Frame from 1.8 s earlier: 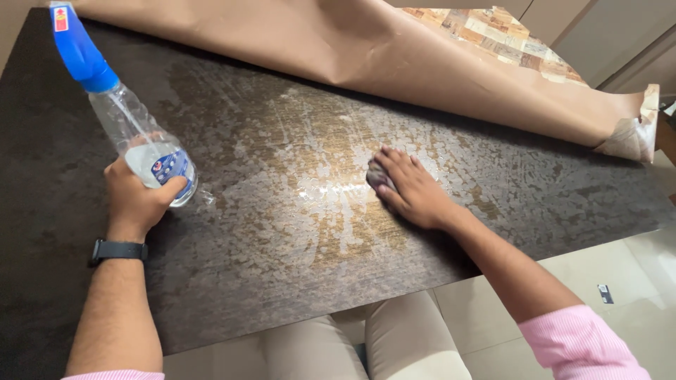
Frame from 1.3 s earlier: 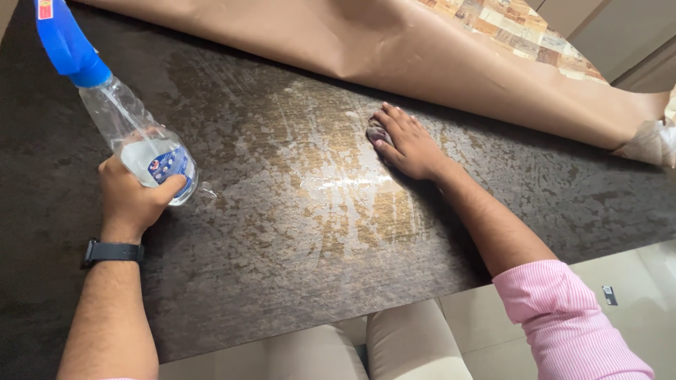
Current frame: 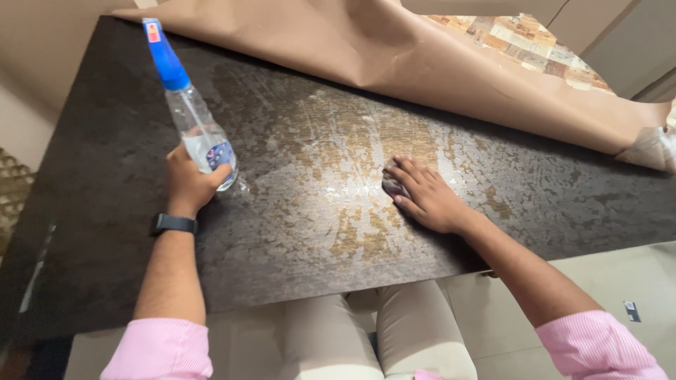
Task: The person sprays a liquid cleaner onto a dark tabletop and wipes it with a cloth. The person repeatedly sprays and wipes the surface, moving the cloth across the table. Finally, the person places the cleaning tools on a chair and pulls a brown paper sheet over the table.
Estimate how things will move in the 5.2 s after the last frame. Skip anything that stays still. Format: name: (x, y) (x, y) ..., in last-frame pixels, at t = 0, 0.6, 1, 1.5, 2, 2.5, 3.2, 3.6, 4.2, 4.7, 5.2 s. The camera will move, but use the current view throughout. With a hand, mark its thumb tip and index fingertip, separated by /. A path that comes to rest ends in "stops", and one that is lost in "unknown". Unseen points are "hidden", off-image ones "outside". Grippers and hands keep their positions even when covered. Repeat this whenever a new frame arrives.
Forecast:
clear spray bottle with blue trigger head: (191, 115) (180, 148) (126, 201) (119, 220) (125, 240) (132, 242) (114, 219) (112, 211) (117, 230) (131, 245) (133, 255)
maroon and white patterned cloth: (397, 182) (400, 224) (364, 207) (313, 152) (290, 104) (287, 96) (313, 180) (337, 237) (311, 207) (279, 141) (268, 90)
left hand: (228, 161)/(215, 130) (222, 187)/(198, 160) (185, 235)/(161, 211) (177, 256)/(154, 236) (179, 255)/(160, 240) (182, 255)/(167, 242) (179, 250)/(149, 231) (177, 249)/(148, 230) (180, 251)/(151, 236) (183, 255)/(162, 246) (185, 255)/(171, 250)
right hand: (397, 199)/(390, 168) (401, 244)/(390, 211) (368, 225)/(354, 196) (317, 166)/(306, 139) (291, 114)/(285, 91) (289, 109)/(283, 86) (321, 198)/(305, 169) (347, 261)/(326, 227) (318, 225)/(299, 194) (282, 153)/(270, 127) (268, 99)/(264, 75)

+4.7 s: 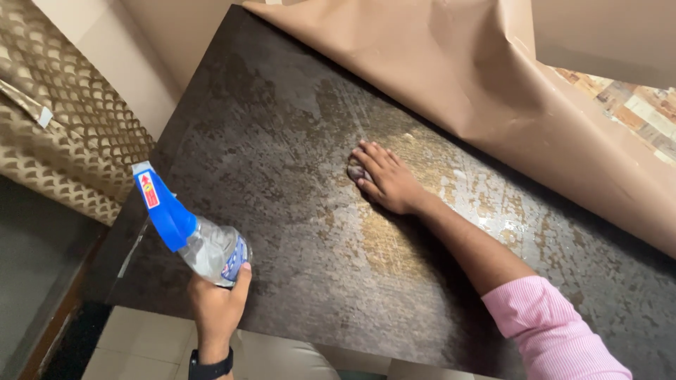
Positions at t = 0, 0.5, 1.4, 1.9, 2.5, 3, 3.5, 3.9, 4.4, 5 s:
clear spray bottle with blue trigger head: (204, 243) (203, 250) (200, 237) (198, 226) (206, 214) (207, 222) (212, 239) (214, 245) (213, 246) (207, 231)
maroon and white patterned cloth: (361, 168) (362, 108) (363, 158) (371, 227) (378, 307) (361, 318) (331, 244) (330, 180) (329, 150) (337, 195)
left hand: (245, 265)/(229, 250) (247, 263)/(235, 254) (244, 260)/(229, 244) (244, 262)/(223, 241) (247, 257)/(225, 234) (249, 260)/(229, 238) (248, 263)/(231, 245) (248, 263)/(236, 250) (246, 263)/(232, 252) (244, 263)/(221, 240)
right hand: (360, 182)/(356, 150) (359, 117)/(362, 91) (363, 174)/(359, 144) (374, 248)/(362, 212) (383, 338)/(366, 294) (369, 349)/(348, 306) (337, 267)/(321, 232) (332, 196)/(321, 165) (330, 163)/(323, 134) (339, 213)/(329, 181)

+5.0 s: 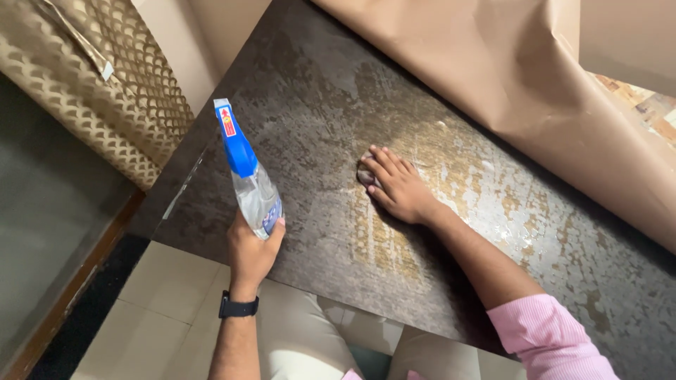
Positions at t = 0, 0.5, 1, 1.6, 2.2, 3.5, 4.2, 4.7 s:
maroon and white patterned cloth: (371, 172) (382, 238) (376, 284) (326, 259) (338, 180) (363, 103) (385, 200) (396, 226)
right hand: (371, 189)/(365, 158) (386, 264)/(373, 227) (382, 314)/(364, 276) (334, 282)/(313, 247) (338, 193)/(330, 162) (361, 119)/(360, 92) (385, 219)/(381, 185) (400, 246)/(390, 212)

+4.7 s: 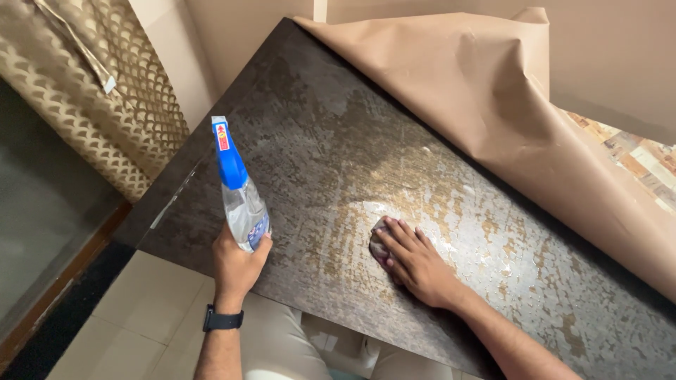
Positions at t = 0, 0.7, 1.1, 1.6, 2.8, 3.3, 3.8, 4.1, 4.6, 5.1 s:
clear spray bottle with blue trigger head: (242, 197) (242, 207) (239, 220) (236, 231) (241, 193) (243, 191) (247, 189) (242, 188) (227, 185) (219, 189)
maroon and white patterned cloth: (384, 242) (381, 143) (375, 109) (369, 103) (370, 192) (359, 251) (313, 245) (290, 250) (274, 269) (306, 278)
left hand: (267, 233)/(251, 209) (270, 231)/(260, 217) (270, 237)/(259, 227) (269, 242)/(256, 219) (268, 233)/(253, 209) (269, 232)/(253, 210) (272, 229)/(255, 208) (266, 227)/(248, 205) (256, 224)/(240, 207) (256, 225)/(238, 209)
right hand: (389, 261)/(380, 228) (383, 150)/(381, 127) (375, 121)/(377, 100) (369, 112)/(370, 93) (374, 208)/(366, 180) (367, 275)/(351, 241) (323, 268)/(303, 236) (299, 272)/(278, 241) (281, 297)/(258, 267) (318, 306)/(293, 278)

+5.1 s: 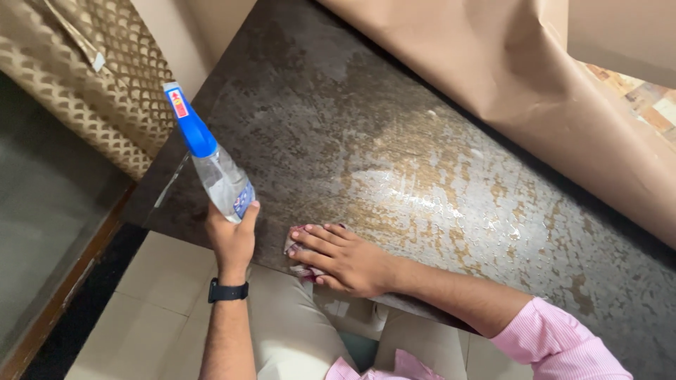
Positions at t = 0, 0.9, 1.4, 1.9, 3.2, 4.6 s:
clear spray bottle with blue trigger head: (214, 167) (214, 173) (219, 179) (213, 169) (372, 190) (431, 187)
maroon and white patterned cloth: (306, 252) (357, 156) (338, 123) (334, 149) (375, 271) (386, 245)
left hand: (254, 202)/(236, 186) (255, 201)/(235, 185) (256, 204)/(240, 188) (253, 203)/(235, 184) (359, 236)/(330, 204) (391, 259)/(376, 218)
right hand: (320, 279)/(293, 253) (361, 172)/(351, 143) (340, 138)/(336, 112) (336, 167)/(329, 139) (338, 231)/(364, 158) (387, 154)/(410, 158)

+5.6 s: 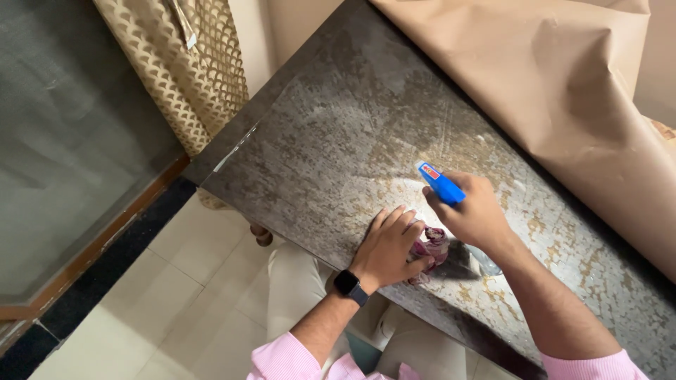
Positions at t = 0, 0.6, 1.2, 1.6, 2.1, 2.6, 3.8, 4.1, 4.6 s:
clear spray bottle with blue trigger head: (465, 222) (502, 208) (508, 207) (500, 207) (467, 202) (396, 202) (317, 182) (316, 189) (316, 202)
maroon and white patterned cloth: (427, 249) (431, 247) (433, 248) (432, 248) (428, 263) (428, 263) (379, 159) (364, 125) (361, 87)
left hand: (427, 261)/(422, 224) (430, 262)/(423, 222) (431, 261)/(423, 222) (433, 262)/(420, 216) (437, 256)/(412, 195) (401, 238)/(382, 196) (331, 216)/(307, 179) (332, 214)/(304, 178) (339, 208)/(309, 182)
right hand: (426, 191)/(441, 198) (478, 159)/(492, 179) (482, 161)/(494, 178) (473, 168)/(481, 173) (453, 176)/(450, 175) (440, 225)/(430, 176) (372, 173)/(367, 147) (362, 137)/(359, 114) (355, 98)/(357, 78)

